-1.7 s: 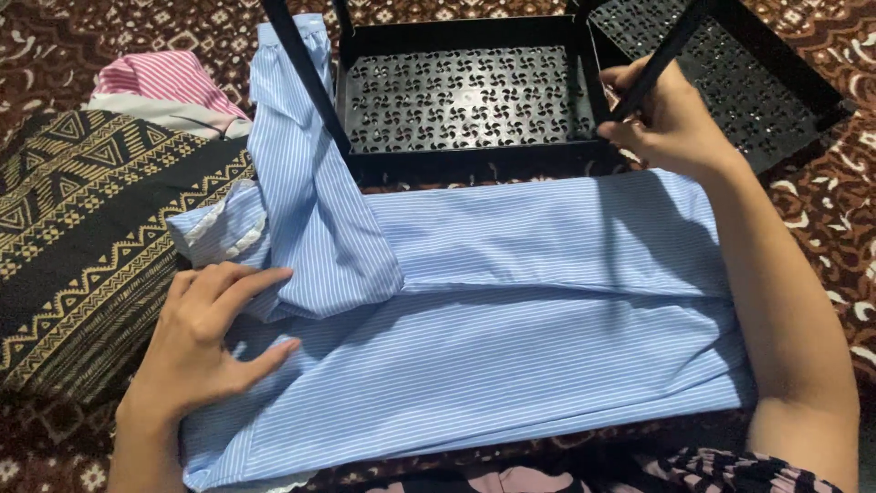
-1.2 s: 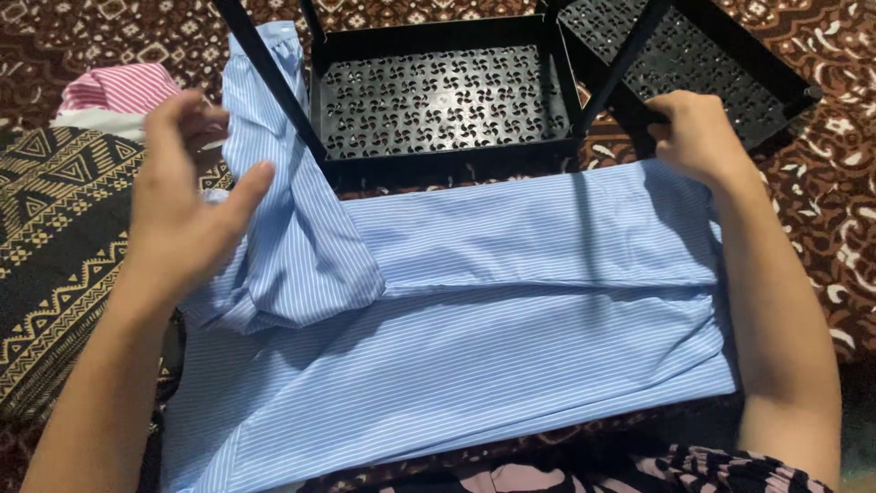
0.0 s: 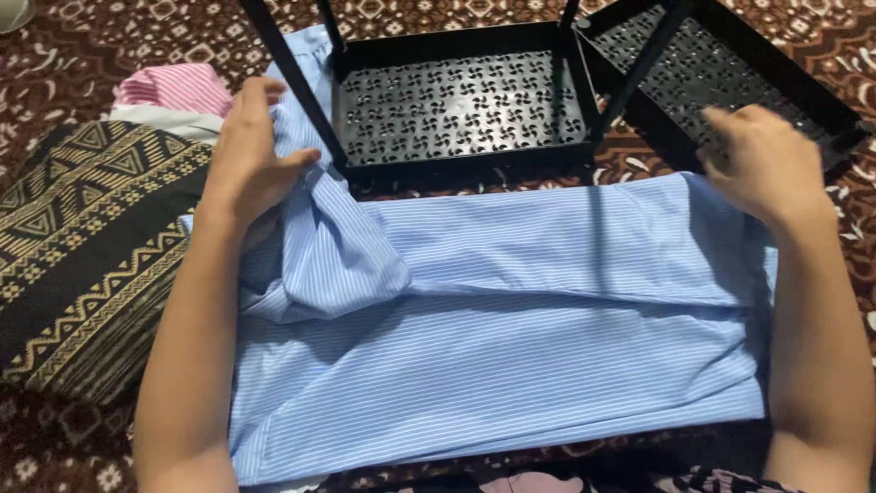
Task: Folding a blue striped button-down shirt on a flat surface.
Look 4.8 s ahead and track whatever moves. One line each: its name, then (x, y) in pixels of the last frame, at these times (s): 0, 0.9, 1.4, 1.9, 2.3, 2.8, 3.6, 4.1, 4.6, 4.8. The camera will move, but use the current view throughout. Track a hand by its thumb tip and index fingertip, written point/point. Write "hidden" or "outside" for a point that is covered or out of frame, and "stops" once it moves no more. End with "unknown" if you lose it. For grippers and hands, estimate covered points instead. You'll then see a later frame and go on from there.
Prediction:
blue striped button-down shirt: (479, 315) (488, 319) (490, 312) (478, 316) (477, 316) (494, 301) (490, 303) (487, 305) stops
black perforated plastic tray: (719, 85) (740, 96) stops
left hand: (318, 150)/(286, 86) (402, 373)/(427, 357) (308, 357)/(332, 294) (269, 348)/(315, 284) (271, 349)/(318, 282) (249, 282)/(247, 277) (302, 241)/(289, 235) (305, 244)/(291, 235) (294, 247)/(281, 242) (293, 247)/(279, 245)
right hand: (704, 160)/(711, 118) (399, 307)/(330, 284) (546, 440)/(525, 398) (482, 326)/(419, 301) (659, 321)/(656, 273) (819, 239)/(830, 214) (775, 204)/(779, 178) (775, 156)/(791, 150) (765, 158)/(781, 147) (764, 157)/(785, 146)

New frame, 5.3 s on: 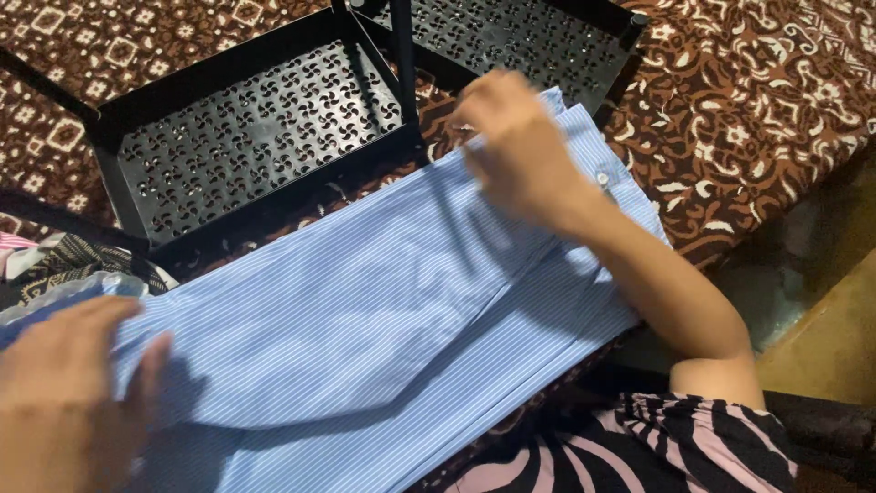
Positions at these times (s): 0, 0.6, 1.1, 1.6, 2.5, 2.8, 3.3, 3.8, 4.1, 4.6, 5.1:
blue striped button-down shirt: (349, 336) (357, 333) (353, 321) (356, 323) (348, 340) (365, 346) (367, 347) (350, 357) (343, 348) (359, 338) (347, 355)
left hand: (163, 337)/(126, 310) (315, 362)/(278, 291) (299, 364)/(228, 288) (292, 365)/(216, 291) (283, 341)/(220, 286) (256, 354)/(187, 296) (190, 392)/(116, 335) (384, 402)/(367, 348) (357, 396)/(364, 352) (348, 401)/(355, 361) outside
right hand: (469, 144)/(460, 126) (311, 407)/(291, 303) (353, 318)/(352, 229) (402, 273)/(414, 175) (281, 379)/(262, 284) (367, 284)/(366, 206) (411, 264)/(427, 161) (384, 382)/(342, 289) (447, 276)/(412, 212) (495, 254)/(519, 200) (381, 303)/(339, 236)

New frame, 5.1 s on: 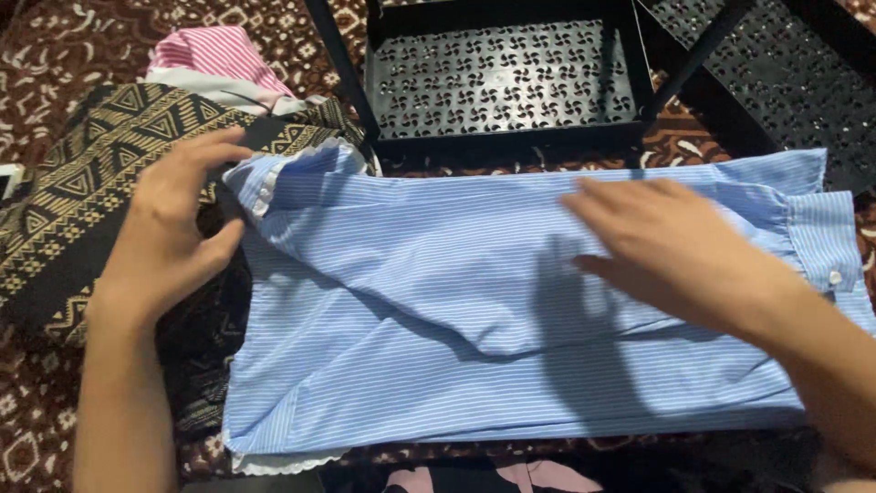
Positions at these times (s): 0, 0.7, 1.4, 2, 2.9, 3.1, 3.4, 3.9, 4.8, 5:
blue striped button-down shirt: (520, 304) (523, 302) (522, 303) (523, 299) (500, 296) (500, 296) (500, 296) (495, 287) (425, 307) (407, 307)
left hand: (224, 216)/(229, 152) (210, 214)/(259, 180) (218, 229)/(252, 195) (264, 213)/(247, 208) (242, 207)/(230, 178) (314, 219)/(314, 191) (601, 365)/(624, 327) (773, 414)/(778, 311) (449, 411)/(462, 364) (399, 429)/(421, 401)
right hand: (577, 273)/(565, 195) (352, 201)/(326, 183) (337, 226)/(335, 189) (345, 212)/(345, 193) (581, 191)/(572, 164) (817, 180)/(822, 166) (824, 204)/(857, 226) (776, 233)/(789, 229) (390, 159)/(396, 108) (238, 193)/(253, 169)

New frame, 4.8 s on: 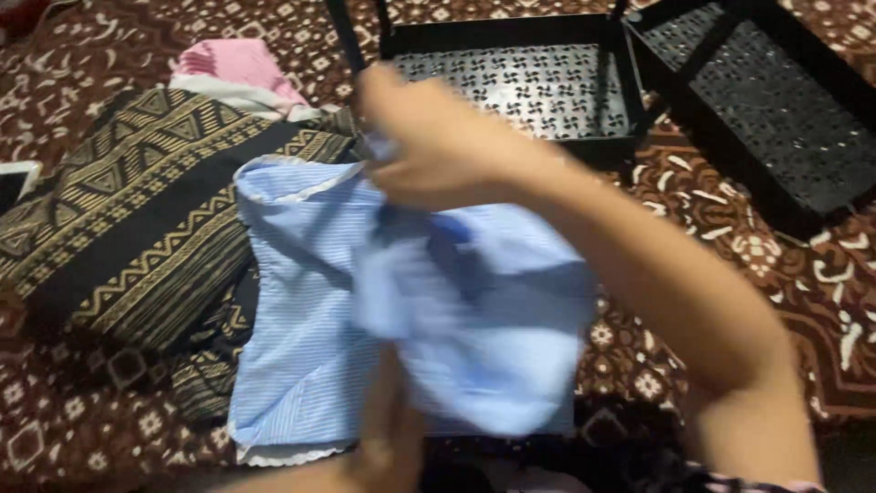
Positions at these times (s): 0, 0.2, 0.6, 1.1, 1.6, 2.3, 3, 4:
blue striped button-down shirt: (418, 308) (400, 308) (397, 305) (384, 298) (460, 314) (514, 322) (515, 323) (499, 325)
left hand: (439, 413)/(453, 367) (388, 429)/(411, 402) outside/(494, 480) (539, 433)/(542, 390) (637, 471)/(624, 472) (454, 170)/(430, 177) (416, 183)/(400, 180) (380, 284)/(369, 282)
right hand: (381, 162)/(389, 113) (232, 192)/(250, 168) (482, 205)/(477, 151) (464, 197)/(492, 173) (529, 205)/(534, 195) (593, 147)/(597, 157) (576, 205)/(593, 172) (464, 356)/(458, 339)

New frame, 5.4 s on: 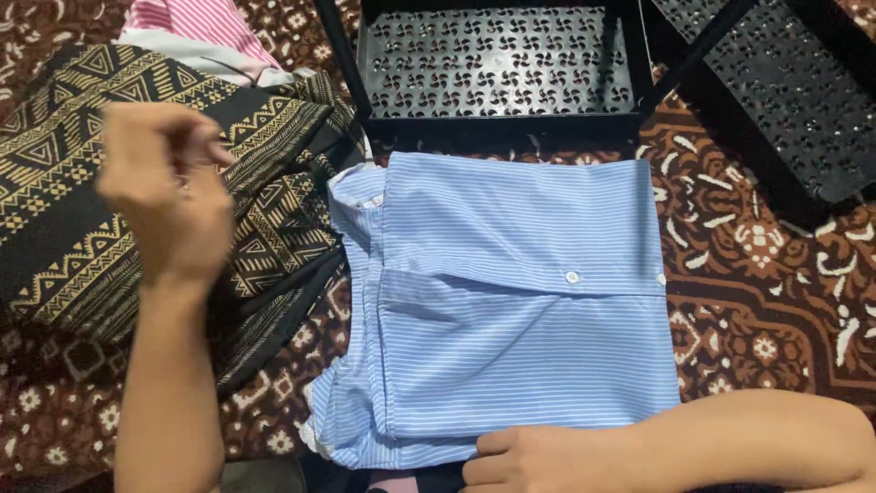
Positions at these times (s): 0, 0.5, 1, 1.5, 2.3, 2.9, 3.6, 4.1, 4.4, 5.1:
blue striped button-down shirt: (506, 308) (506, 308) (500, 321) (512, 328) (507, 294) (511, 292) (502, 299) (509, 303) (511, 302) (507, 293)
right hand: outside (504, 380)/(488, 358) (449, 307)/(411, 275) (476, 267)/(452, 245) (450, 431)/(426, 393) (441, 459)/(447, 443) (446, 449)/(447, 425) (448, 451)/(446, 429) (546, 272)/(527, 243) (603, 146)/(610, 152)

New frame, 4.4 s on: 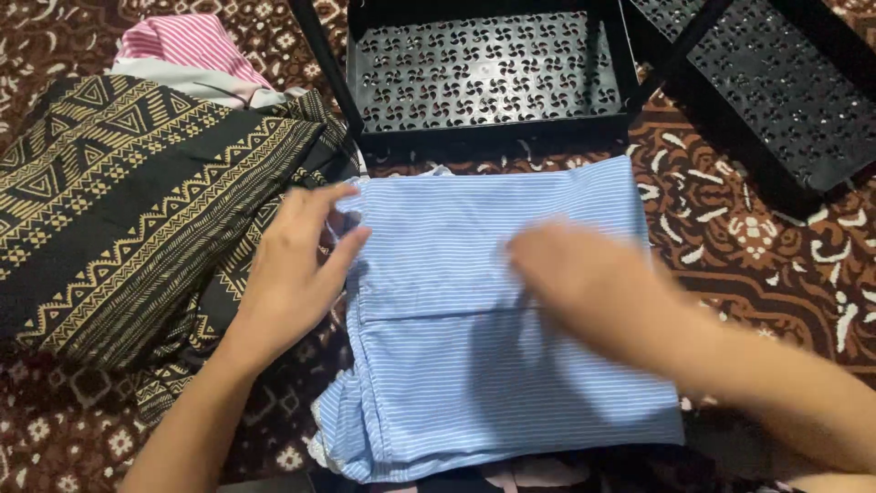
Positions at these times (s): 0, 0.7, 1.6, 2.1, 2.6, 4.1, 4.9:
left hand: (373, 243)/(363, 197) (386, 182)/(369, 161) (482, 318)/(451, 234) (454, 305)/(400, 223) (431, 257)/(385, 184) (429, 259)/(391, 193) (391, 232)/(383, 206)
right hand: (531, 288)/(511, 260) (582, 158)/(590, 163) (460, 329)/(462, 236) (464, 327)/(474, 236) (475, 280)/(472, 197) (558, 244)/(553, 177) (560, 245)/(553, 177)

